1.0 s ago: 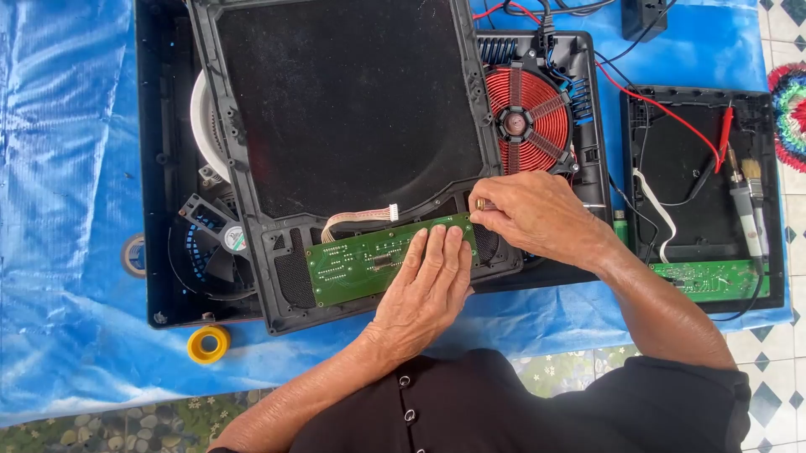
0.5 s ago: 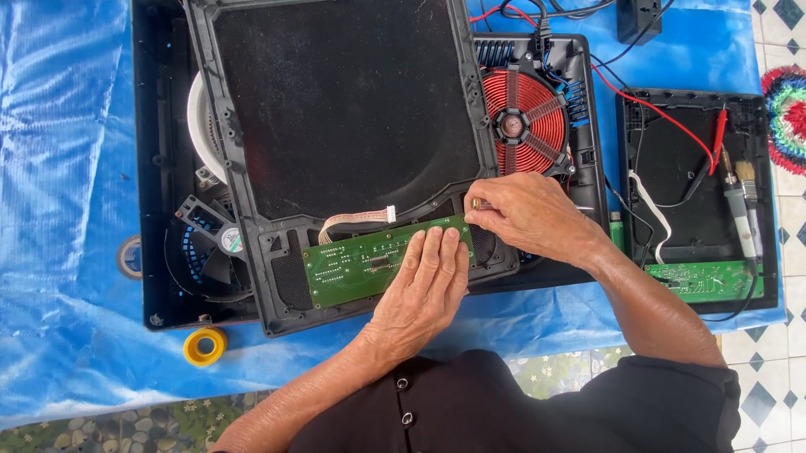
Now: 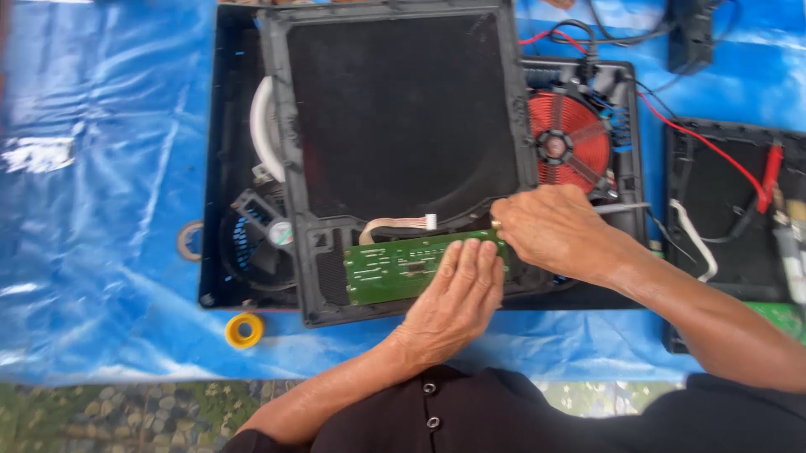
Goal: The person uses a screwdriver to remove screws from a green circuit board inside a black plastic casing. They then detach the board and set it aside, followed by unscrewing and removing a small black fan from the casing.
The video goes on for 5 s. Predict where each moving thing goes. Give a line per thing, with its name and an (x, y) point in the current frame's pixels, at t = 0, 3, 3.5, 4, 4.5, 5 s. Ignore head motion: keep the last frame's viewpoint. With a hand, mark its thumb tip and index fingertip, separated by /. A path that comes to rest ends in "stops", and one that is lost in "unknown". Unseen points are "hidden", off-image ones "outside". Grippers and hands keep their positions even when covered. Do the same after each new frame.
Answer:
clear-handled screwdriver with brass cap: (497, 225) hidden hidden (553, 213) (509, 241) (516, 229)
left hand: (500, 292)/(501, 264) (527, 301)/(522, 255) (508, 294)/(512, 255) (494, 290)/(497, 258) (496, 285)/(502, 256) (506, 277)/(506, 254)

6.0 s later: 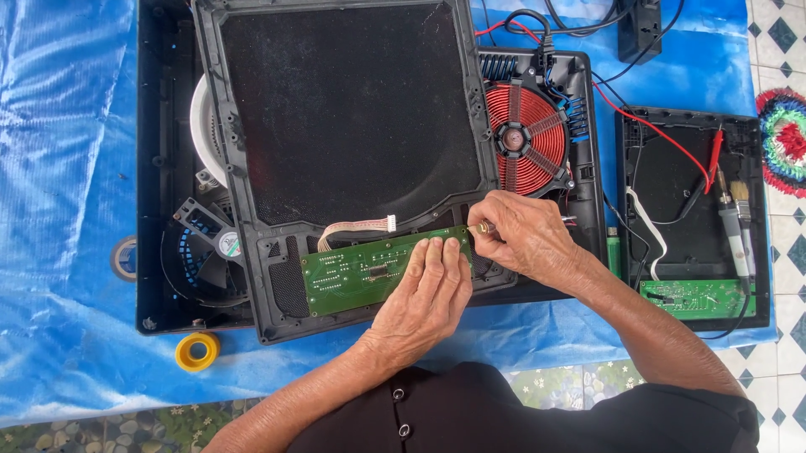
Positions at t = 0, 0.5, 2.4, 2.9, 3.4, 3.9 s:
clear-handled screwdriver with brass cap: (482, 229) (466, 239) (515, 208) (511, 212) (508, 216) (504, 221)
left hand: (449, 281)/(461, 259) (451, 282)/(460, 260) (459, 286)/(461, 254) (490, 301)/(488, 258) (487, 294)/(484, 255) (466, 286)/(466, 264)
right hand: (483, 221)/(477, 226) (468, 229)/(474, 232) (510, 208)/(505, 207) unknown

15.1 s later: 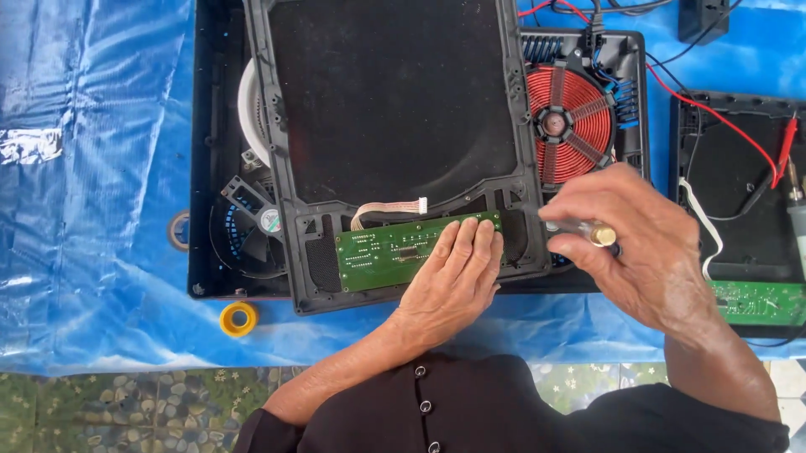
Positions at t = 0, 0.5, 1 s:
clear-handled screwdriver with brass cap: (573, 228) (547, 217) (547, 218)
right hand: (551, 240)/(546, 210) (531, 225)/(528, 207) (530, 223)/(527, 207)

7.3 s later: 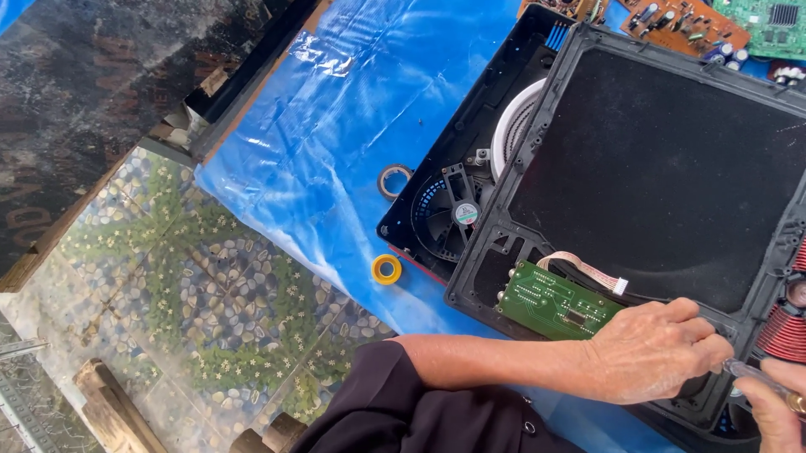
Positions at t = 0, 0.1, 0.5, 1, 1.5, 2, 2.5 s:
clear-handled screwdriver with brass cap: hidden (754, 385) (748, 376) (744, 384) (737, 374) (769, 367) (758, 371)
left hand: (689, 352)/(703, 354) (676, 358)/(702, 355) (699, 353)/(696, 350) (686, 351)/(705, 346) (677, 351)/(707, 347) (698, 351)/(702, 344) (666, 342)/(699, 348)

